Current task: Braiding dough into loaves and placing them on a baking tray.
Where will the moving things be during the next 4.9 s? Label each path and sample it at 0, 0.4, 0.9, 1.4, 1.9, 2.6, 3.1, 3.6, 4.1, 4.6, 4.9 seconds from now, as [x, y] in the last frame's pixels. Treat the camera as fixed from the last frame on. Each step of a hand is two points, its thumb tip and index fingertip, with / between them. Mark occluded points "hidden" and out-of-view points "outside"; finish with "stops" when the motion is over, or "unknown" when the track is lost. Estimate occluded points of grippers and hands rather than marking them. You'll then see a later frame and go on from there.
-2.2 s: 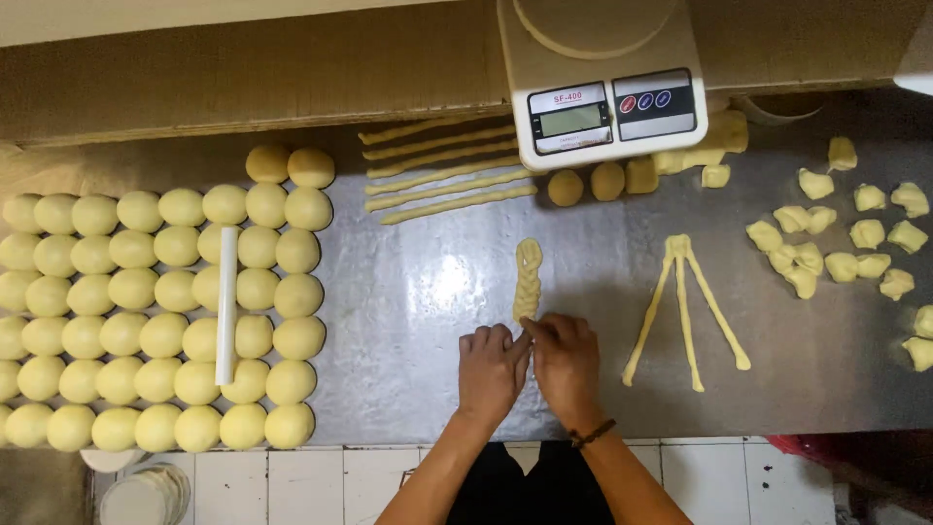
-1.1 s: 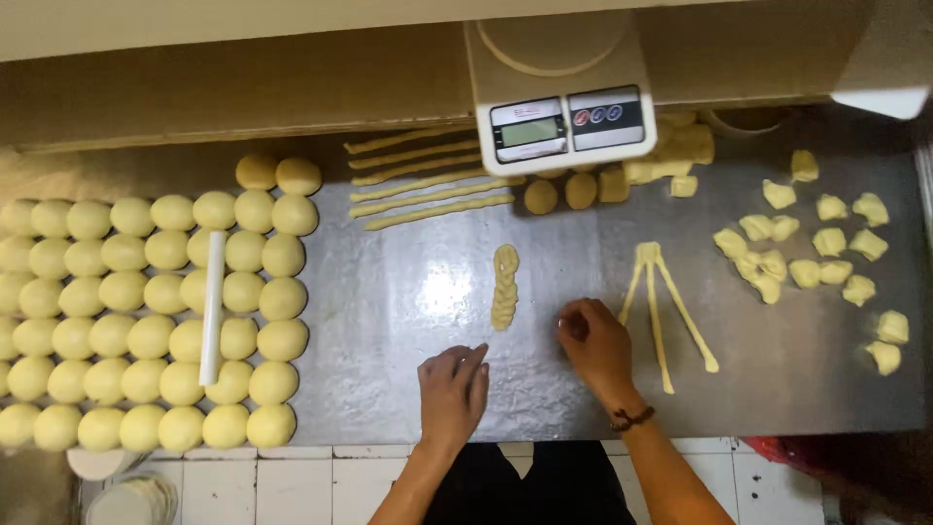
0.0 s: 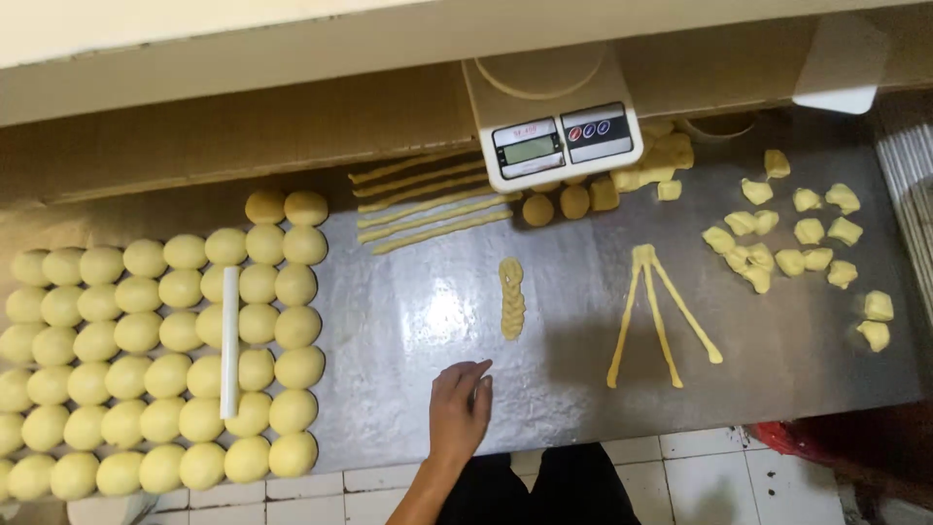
braided dough loaf: [512, 298] [512, 298] [504, 309] [710, 392] outside outside outside outside stops
three-strand dough braid: [653, 303] [653, 303] [653, 303] [653, 303] [653, 303] [653, 303] [653, 303] [653, 303] [656, 300] [643, 279] [641, 284]
left hand: [488, 382]/[488, 365] [490, 361]/[479, 339] [501, 350]/[493, 343] [650, 405]/[633, 352] outside outside outside [671, 425]/[643, 407] [603, 317]/[587, 301] [708, 362]/[697, 317] [581, 285]/[573, 270]
right hand: [747, 438]/[762, 437] [664, 386]/[664, 355] [508, 296]/[506, 286] [830, 427]/[804, 367] outside outside outside [927, 461]/[918, 430] [682, 361]/[705, 311] [769, 265]/[773, 265] [620, 322]/[641, 285]

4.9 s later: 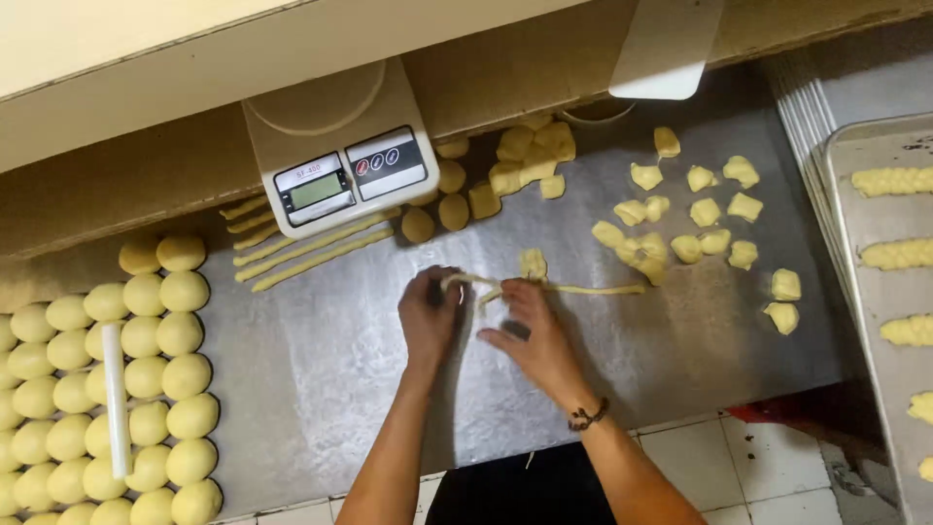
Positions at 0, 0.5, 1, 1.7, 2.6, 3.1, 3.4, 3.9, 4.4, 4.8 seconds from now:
three-strand dough braid: [531, 280] [533, 286] [534, 290] [533, 290] [536, 289] [534, 287] [529, 287] [522, 296] [610, 403] outside
left hand: [464, 289]/[455, 274] [500, 332]/[493, 310] [580, 351]/[579, 328] [561, 347]/[557, 330] [538, 357]/[540, 350] [556, 346]/[548, 334] [542, 335]/[537, 336] [530, 338]/[515, 331] [570, 425]/[551, 378] outside
right hand: [500, 326]/[520, 285] [583, 298]/[588, 292] [593, 303]/[596, 295] [579, 321]/[580, 310] [543, 346]/[530, 330] [618, 361]/[604, 333] [645, 339]/[630, 312] [530, 272]/[531, 269] [788, 463]/[757, 424] outside

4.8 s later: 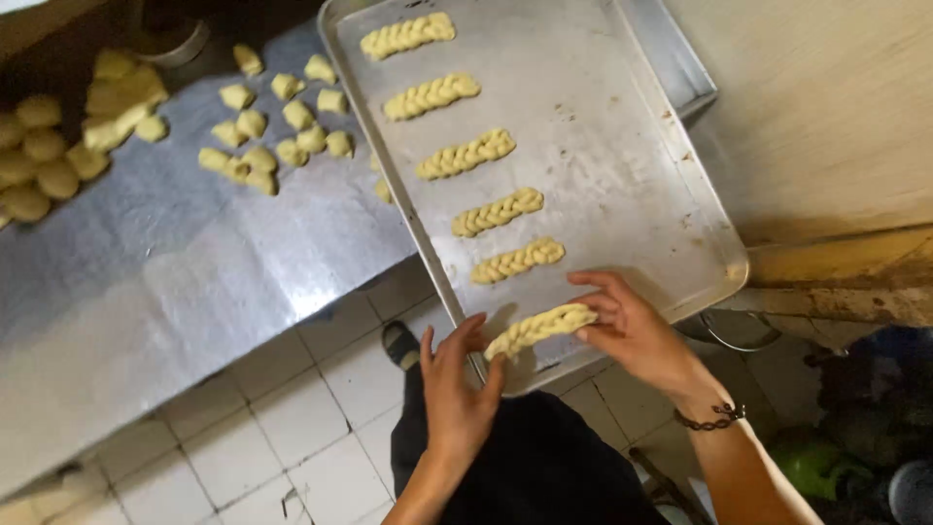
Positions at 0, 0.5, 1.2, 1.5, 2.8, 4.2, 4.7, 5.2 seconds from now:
three-strand dough braid: [539, 328] [543, 317] [559, 310] [559, 310] [559, 310] [559, 310] [559, 310] hidden
dough piece / thin dough rope: [383, 190] [383, 190] [383, 190] [379, 192] [197, 276] outside outside outside
left hand: [498, 362]/[482, 317] [517, 341]/[515, 337] [298, 394]/[293, 377] [230, 422]/[231, 409] [167, 302]/[164, 284] outside unknown
right hand: [580, 338]/[566, 279] [581, 319]/[561, 297] [366, 279]/[356, 258] [376, 208]/[380, 183] [250, 258]/[231, 247] outside [188, 190]/[169, 162] [152, 426]/[144, 360]

